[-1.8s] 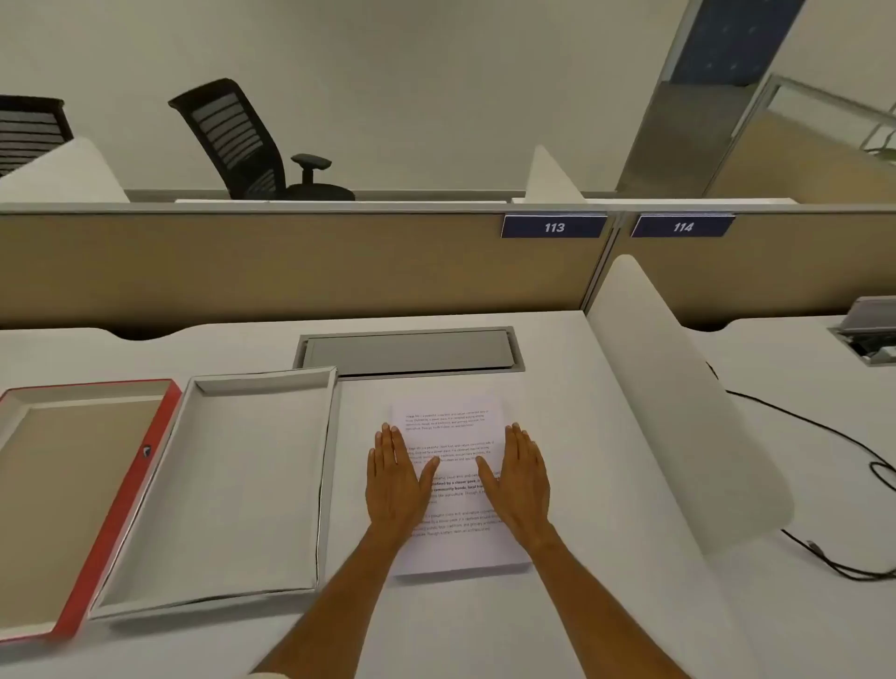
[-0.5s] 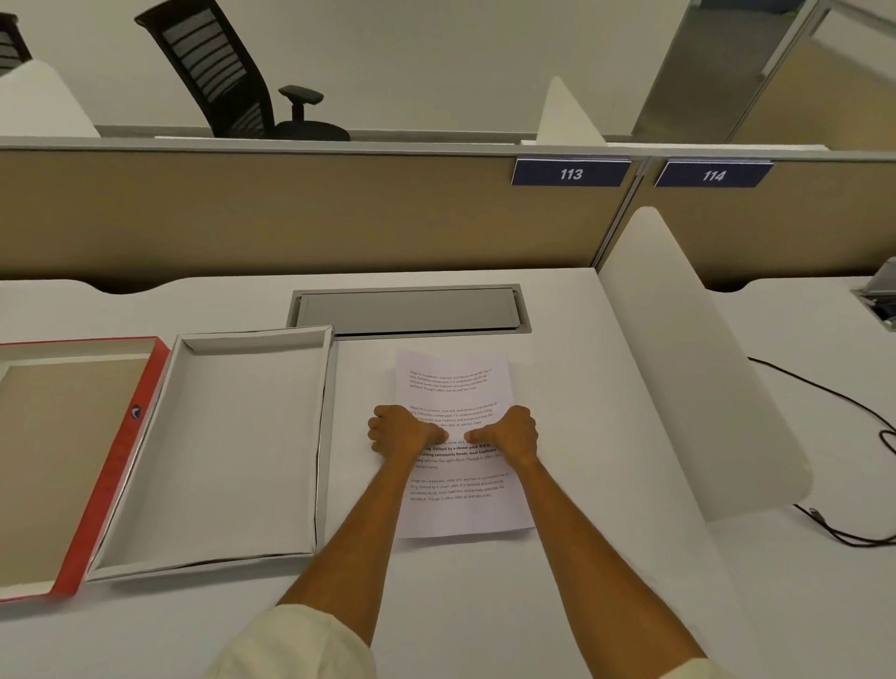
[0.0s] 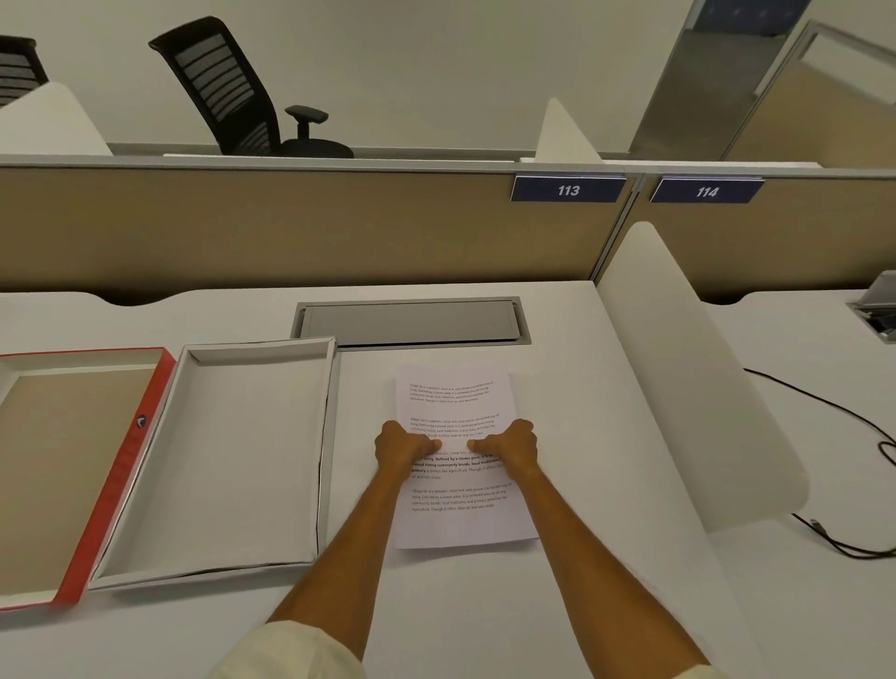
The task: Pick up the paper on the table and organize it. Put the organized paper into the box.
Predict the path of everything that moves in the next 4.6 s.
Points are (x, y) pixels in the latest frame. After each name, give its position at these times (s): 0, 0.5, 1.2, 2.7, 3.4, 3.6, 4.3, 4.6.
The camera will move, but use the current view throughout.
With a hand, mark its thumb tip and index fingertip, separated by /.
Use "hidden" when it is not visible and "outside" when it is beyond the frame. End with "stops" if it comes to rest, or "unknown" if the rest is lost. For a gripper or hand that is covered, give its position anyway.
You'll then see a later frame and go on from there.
stack of printed white paper: (458, 452) (475, 398) (484, 411) (387, 417) (229, 445) (215, 450) (221, 447) (224, 448)
left hand: (440, 443)/(415, 435) (451, 398)/(417, 384) (452, 416)/(422, 399) (359, 401)/(336, 387) (207, 435)/(188, 423) (197, 440)/(179, 427) stops
right hand: (465, 447)/(502, 435) (494, 393)/(534, 380) (505, 413)/(543, 393) (403, 401)/(447, 389) (248, 437)/(296, 417) (242, 448)/(275, 430) (272, 448)/(280, 434) (276, 446)/(288, 432)

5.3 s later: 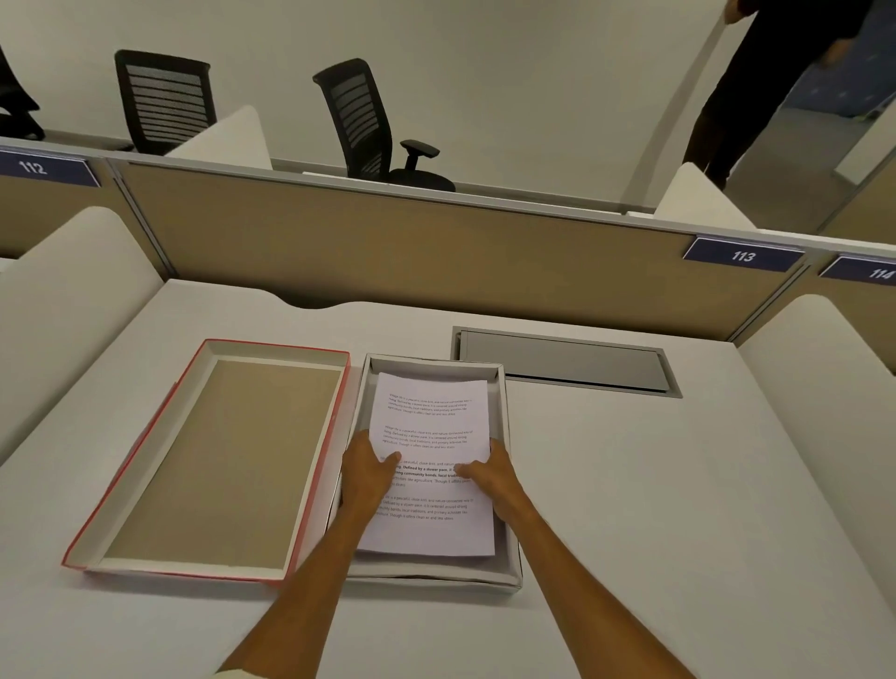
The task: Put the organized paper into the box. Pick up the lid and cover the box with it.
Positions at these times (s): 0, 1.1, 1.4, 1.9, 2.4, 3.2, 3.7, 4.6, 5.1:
red cardboard box lid: (224, 456) (224, 456) (224, 456) (224, 456) (224, 456) (224, 456) (224, 456) (232, 460) (201, 438)
left hand: (400, 456)/(381, 441) (414, 458)/(376, 432) (409, 445)/(379, 430) (444, 511)/(440, 496) (420, 486)/(429, 505) (410, 486)/(431, 504) (403, 483)/(413, 511) (114, 504)/(105, 505) (75, 467)/(56, 450)
right hand: (454, 470)/(472, 446) (455, 476)/(476, 447) (459, 459)/(480, 436) (448, 392)/(449, 373) (440, 383)/(437, 383) (445, 382)/(432, 382) (439, 382)/(430, 367) (294, 514)/(296, 482) (297, 481)/(300, 476)

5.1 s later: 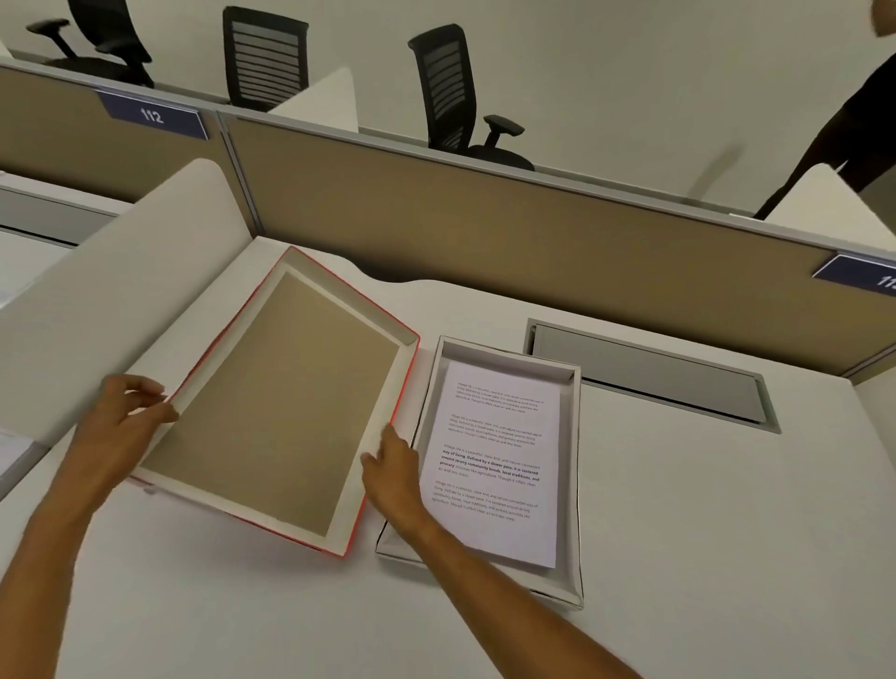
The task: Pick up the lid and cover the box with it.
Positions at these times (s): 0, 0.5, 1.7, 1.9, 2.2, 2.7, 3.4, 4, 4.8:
red cardboard box lid: (280, 398) (341, 392) (484, 447) (496, 450) (498, 450) (497, 455) stops
left hand: (176, 411)/(162, 392) (298, 415)/(247, 394) (402, 426)/(400, 408) (418, 428)/(411, 404) (424, 425)/(414, 406) (424, 434)/(412, 412) (482, 442)/(461, 399) (480, 443)/(456, 402) (479, 447)/(456, 406)
right hand: (368, 456)/(371, 451) (281, 355)/(295, 350) (584, 461)/(573, 460) (596, 469)/(582, 466) (593, 472)/(576, 474) (591, 475)/(572, 482) (528, 457)/(555, 422) (522, 459)/(555, 425) (521, 462)/(553, 429)

